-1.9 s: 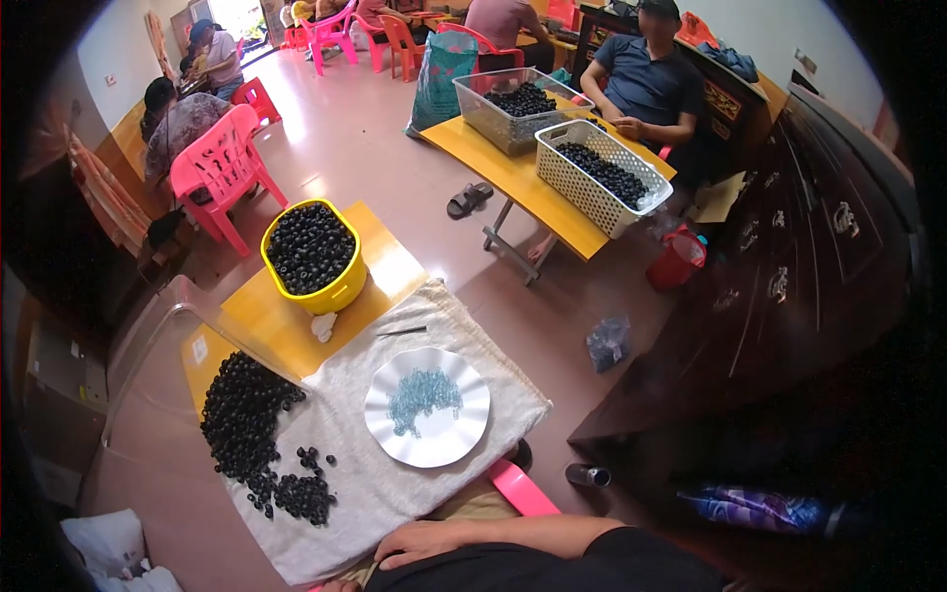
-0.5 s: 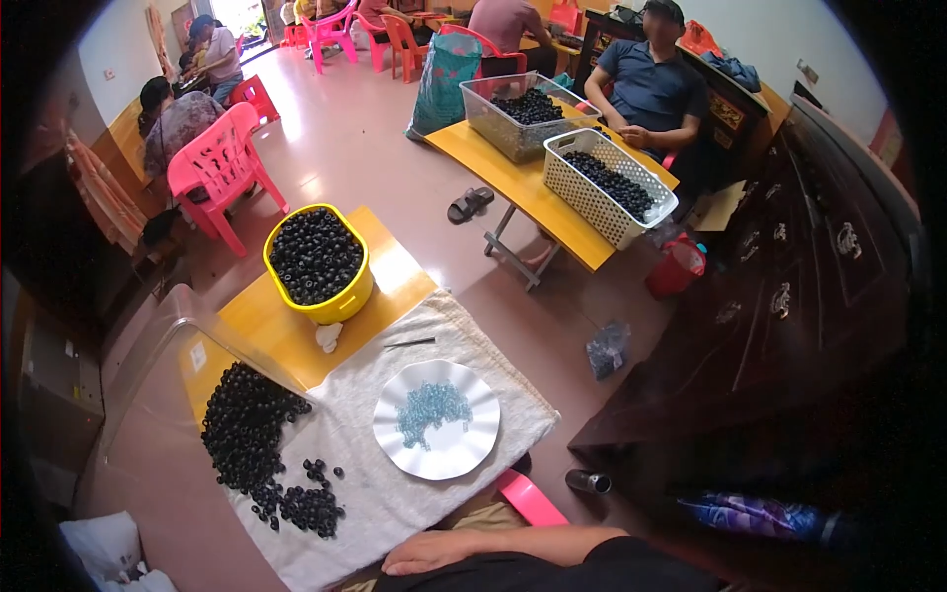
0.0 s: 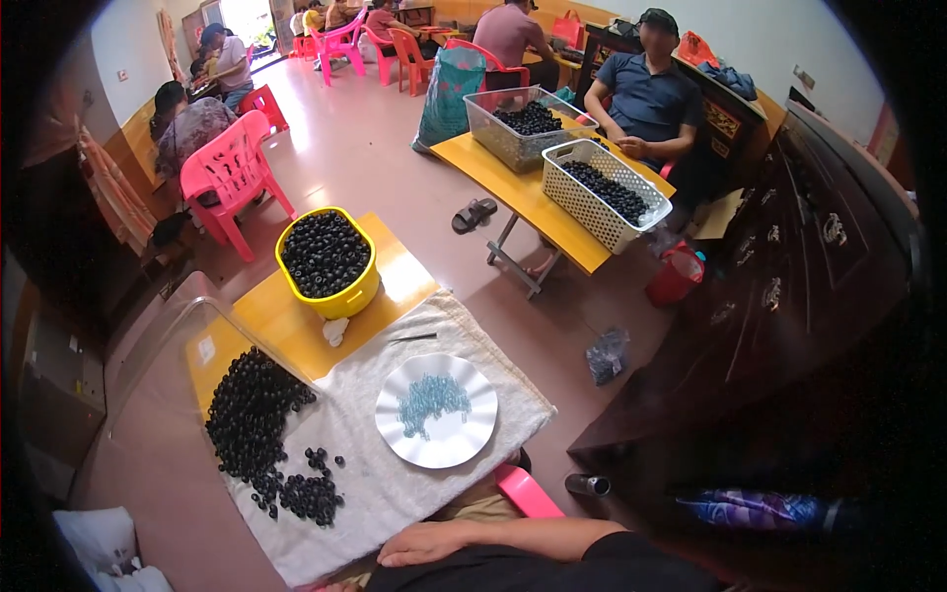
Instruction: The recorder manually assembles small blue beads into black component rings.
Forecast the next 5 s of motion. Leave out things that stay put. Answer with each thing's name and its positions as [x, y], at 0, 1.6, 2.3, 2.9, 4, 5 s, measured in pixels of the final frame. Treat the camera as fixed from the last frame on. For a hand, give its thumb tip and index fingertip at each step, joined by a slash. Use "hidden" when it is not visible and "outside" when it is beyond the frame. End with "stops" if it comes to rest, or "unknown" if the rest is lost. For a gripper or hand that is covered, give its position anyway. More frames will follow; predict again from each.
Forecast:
left hand: outside/[352, 584] outside/[358, 584] [359, 591]/[357, 586] [363, 583]/[350, 575] [366, 562]/[355, 559] [366, 560]/[357, 558]
right hand: [388, 563]/[386, 561] [390, 569]/[386, 564] [392, 566]/[389, 558] [392, 561]/[392, 552] [394, 556]/[395, 546] [396, 553]/[400, 543]

